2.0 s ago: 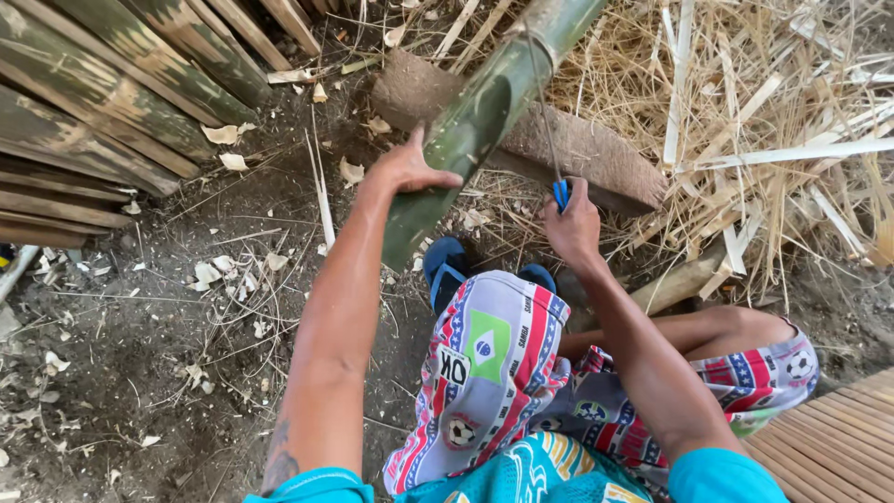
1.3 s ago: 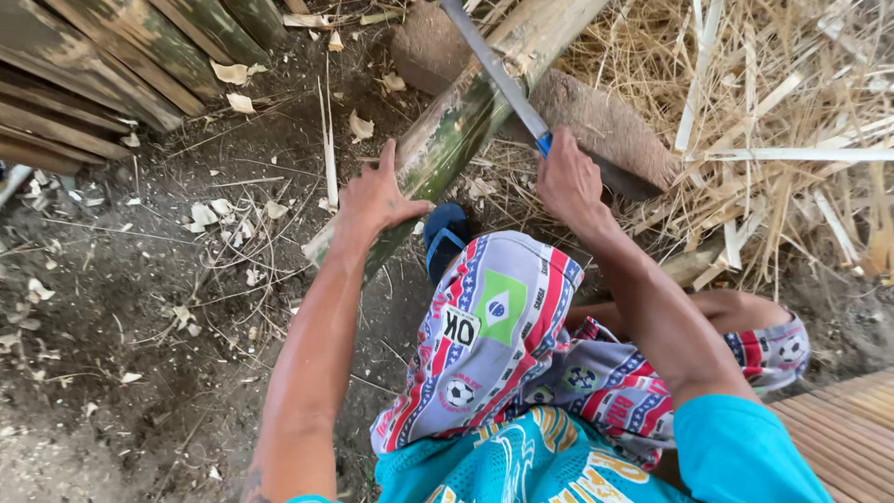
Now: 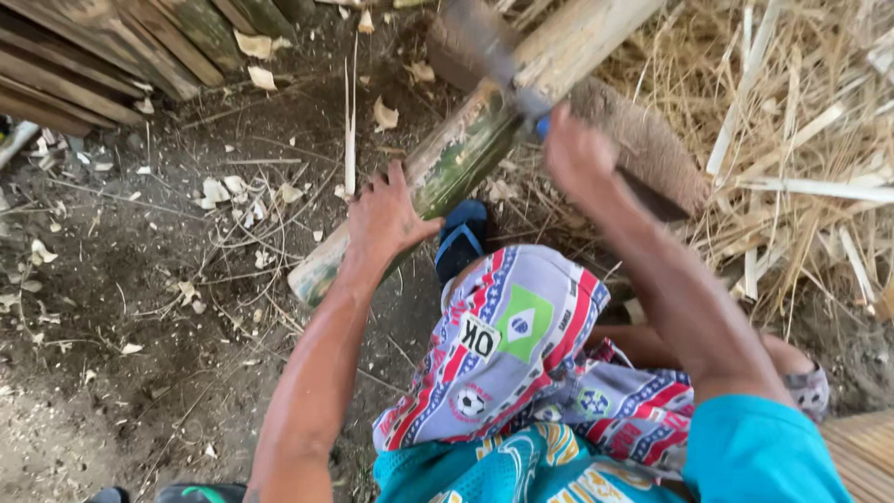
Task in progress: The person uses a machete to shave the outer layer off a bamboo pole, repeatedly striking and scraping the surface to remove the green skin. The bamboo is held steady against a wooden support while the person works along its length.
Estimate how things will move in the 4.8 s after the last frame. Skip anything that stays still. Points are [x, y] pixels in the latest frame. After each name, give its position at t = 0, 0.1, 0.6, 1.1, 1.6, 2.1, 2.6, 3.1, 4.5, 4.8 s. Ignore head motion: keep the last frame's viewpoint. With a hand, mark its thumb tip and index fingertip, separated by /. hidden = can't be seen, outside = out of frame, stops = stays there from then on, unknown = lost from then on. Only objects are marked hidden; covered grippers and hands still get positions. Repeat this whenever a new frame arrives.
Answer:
green bamboo pole: [472, 137] [473, 132] [487, 126] [480, 126] [485, 115] [482, 117] [479, 128] [486, 116] [477, 130] [479, 132]
machete with blue handle: [503, 73] [436, 126] [549, 46] [458, 102] [585, 25] [455, 114] [578, 51] [538, 79] [483, 81] [443, 149]
left hand: [442, 222]/[391, 155] [442, 223]/[392, 161] [445, 220]/[393, 155] [447, 222]/[393, 155] [449, 215]/[397, 150] [453, 204]/[400, 143] [447, 201]/[396, 138] [452, 206]/[400, 143] [447, 227]/[403, 156] [448, 232]/[403, 162]
right hand: [562, 132]/[569, 112] [522, 171]/[523, 148] [581, 117]/[588, 111] [540, 145]/[550, 141] [600, 105]/[615, 97] [545, 164]/[547, 153] [603, 107]/[604, 109] [587, 153]/[596, 126] [532, 162]/[544, 148] [529, 167]/[536, 159]

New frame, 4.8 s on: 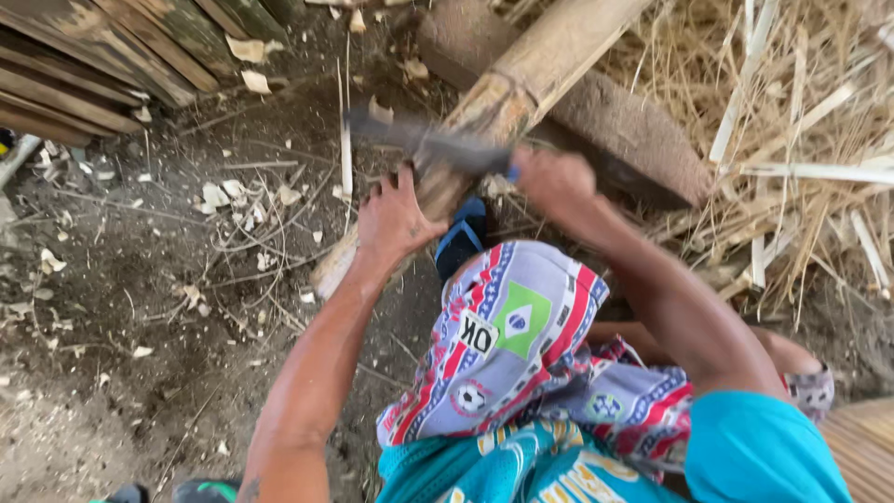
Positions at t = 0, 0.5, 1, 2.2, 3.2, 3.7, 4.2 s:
green bamboo pole: [475, 129] [477, 128] [477, 129] [480, 129] [474, 124] [495, 128] [490, 127]
machete with blue handle: [440, 147] [534, 60] [496, 70] [577, 38] [482, 86] [662, 28] [548, 58]
left hand: [447, 229]/[400, 162] [449, 228]/[402, 158] [448, 225]/[401, 159] [444, 215]/[398, 150] [446, 207]/[400, 153] [465, 234]/[417, 174] [453, 232]/[406, 157]
right hand: [526, 162]/[533, 154] [577, 118]/[599, 100] [535, 160]/[544, 150] [591, 101]/[595, 96] [567, 132]/[563, 127] [659, 111]/[675, 97] [589, 134]/[606, 120]

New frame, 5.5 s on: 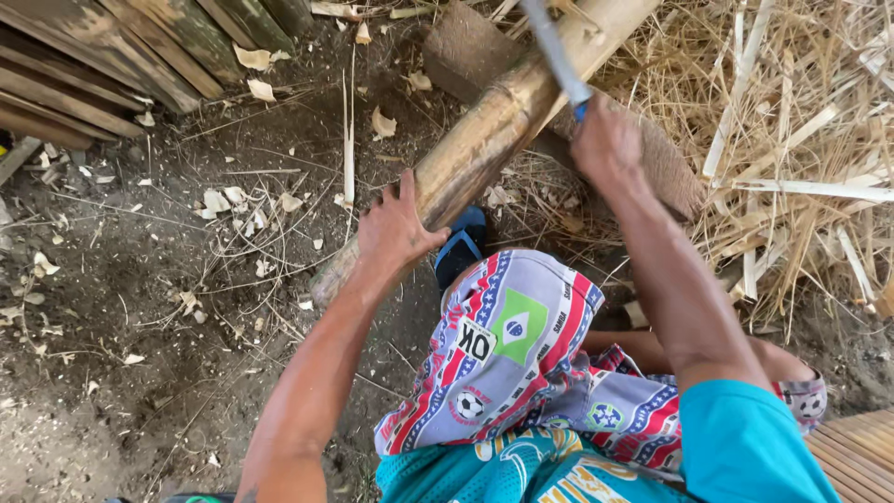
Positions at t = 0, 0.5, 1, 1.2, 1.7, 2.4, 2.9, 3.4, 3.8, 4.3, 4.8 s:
machete with blue handle: [553, 49] [470, 100] [460, 108] [502, 77] [549, 48] [528, 64] [511, 74] [533, 85] [597, 86] [457, 155] [527, 75]
left hand: [448, 241]/[405, 168] [449, 231]/[406, 166] [446, 231]/[405, 166] [451, 228]/[408, 166] [452, 227]/[409, 168] [449, 219]/[405, 159] [450, 214]/[411, 158] [450, 222]/[405, 161] [452, 232]/[424, 167] [457, 247]/[424, 171] [461, 235]/[427, 159]
right hand: [590, 119]/[601, 110] [533, 163]/[535, 151] [533, 166]/[534, 156] [548, 144]/[551, 126] [586, 113]/[591, 99] [569, 128]/[570, 113] [546, 143]/[549, 131] [584, 155]/[593, 136] [604, 166]/[625, 156] [544, 187]/[540, 176] [578, 147]/[581, 137]

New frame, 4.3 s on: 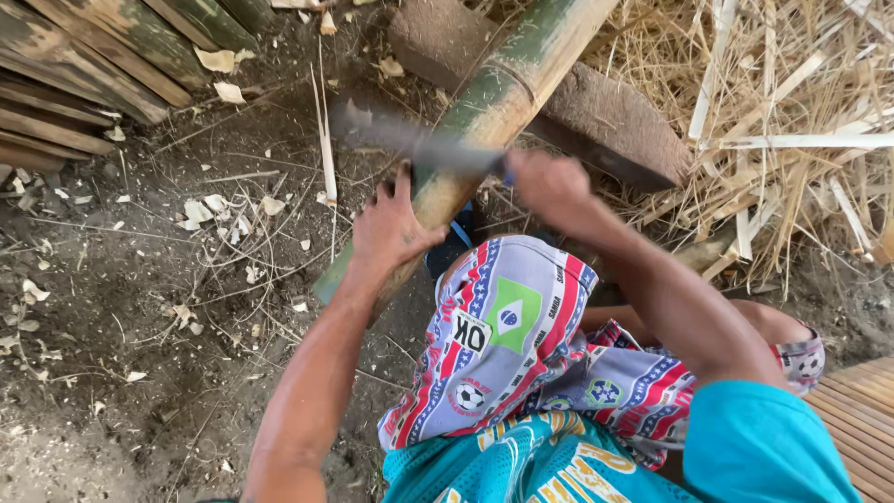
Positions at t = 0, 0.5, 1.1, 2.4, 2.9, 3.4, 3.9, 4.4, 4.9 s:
machete with blue handle: [433, 147] [495, 58] [436, 126] [465, 83] [501, 64] [579, 54] [412, 156] [534, 43] [489, 69]
left hand: [443, 239]/[401, 166] [445, 227]/[403, 154] [441, 228]/[400, 160] [436, 227]/[396, 160] [433, 224]/[394, 156] [432, 215]/[406, 155] [432, 234]/[383, 165] [433, 235]/[385, 162] [428, 234]/[377, 165]
right hand: [524, 171]/[519, 159] [553, 126]/[556, 116] [517, 164]/[519, 163] [558, 135]/[560, 128] [545, 123]/[548, 115] [589, 132]/[605, 117] [511, 183]/[507, 175] [575, 93]/[580, 88] [531, 139]/[540, 128]

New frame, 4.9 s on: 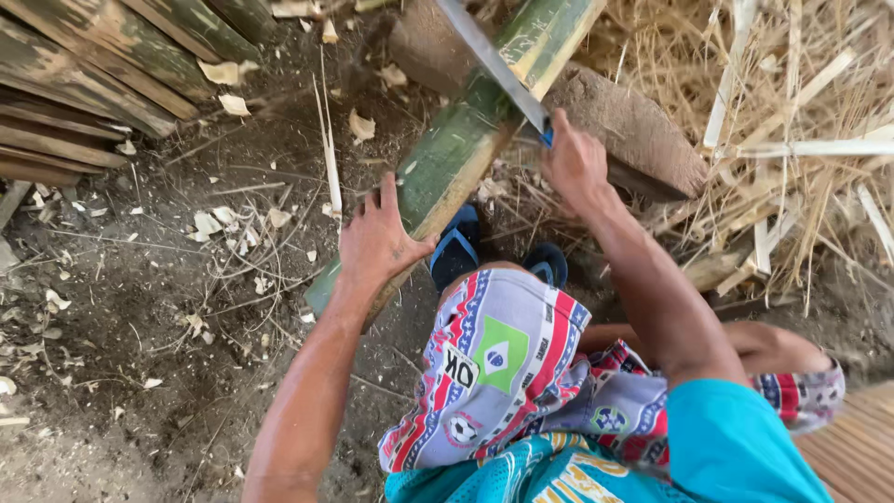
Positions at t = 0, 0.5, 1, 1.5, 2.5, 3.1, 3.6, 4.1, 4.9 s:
machete with blue handle: [499, 70] [537, 37] [459, 88] [439, 124] [442, 125] [557, 43] [500, 69] [581, 14] [563, 31]
left hand: [433, 243]/[383, 173] [435, 241]/[385, 167] [430, 232]/[381, 162] [429, 233]/[380, 165] [427, 261]/[377, 184] [432, 256]/[381, 180] [428, 252]/[379, 178] [433, 249]/[383, 180] [428, 242]/[381, 170]
right hand: [542, 143]/[553, 131] [577, 98]/[580, 87] [539, 154]/[538, 144] [535, 144]/[535, 144] [522, 186]/[527, 176] [598, 102]/[594, 92] [547, 147]/[551, 121] [605, 74]/[614, 58] [597, 101]/[609, 87]

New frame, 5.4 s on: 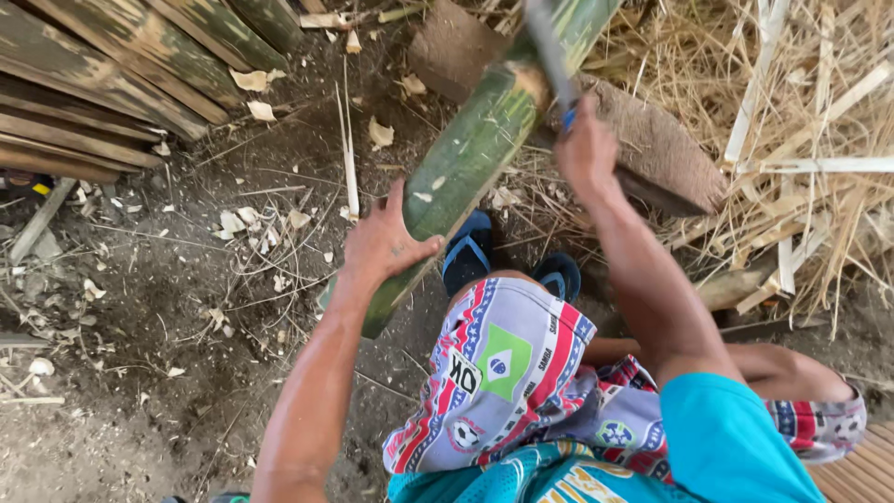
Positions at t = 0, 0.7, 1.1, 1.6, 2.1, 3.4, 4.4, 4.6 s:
green bamboo pole: [471, 154] [490, 134] [465, 144] [460, 158] [475, 149] [467, 146] [458, 144] [460, 145]
machete with blue handle: [552, 59] [638, 37] [557, 69] [485, 89] [548, 37] [503, 69] [489, 61] [454, 109]
left hand: [438, 246]/[395, 175] [446, 245]/[400, 175] [425, 242]/[381, 170] [438, 262]/[384, 194] [443, 261]/[387, 192] [432, 244]/[379, 177] [432, 239]/[381, 178] [430, 242]/[383, 185]
right hand: [577, 123]/[580, 115] [620, 119]/[641, 107] [600, 154]/[618, 132] [544, 155]/[554, 144] [592, 109]/[600, 100] [555, 139]/[557, 131] [538, 147]/[542, 134] [545, 145]/[542, 139]

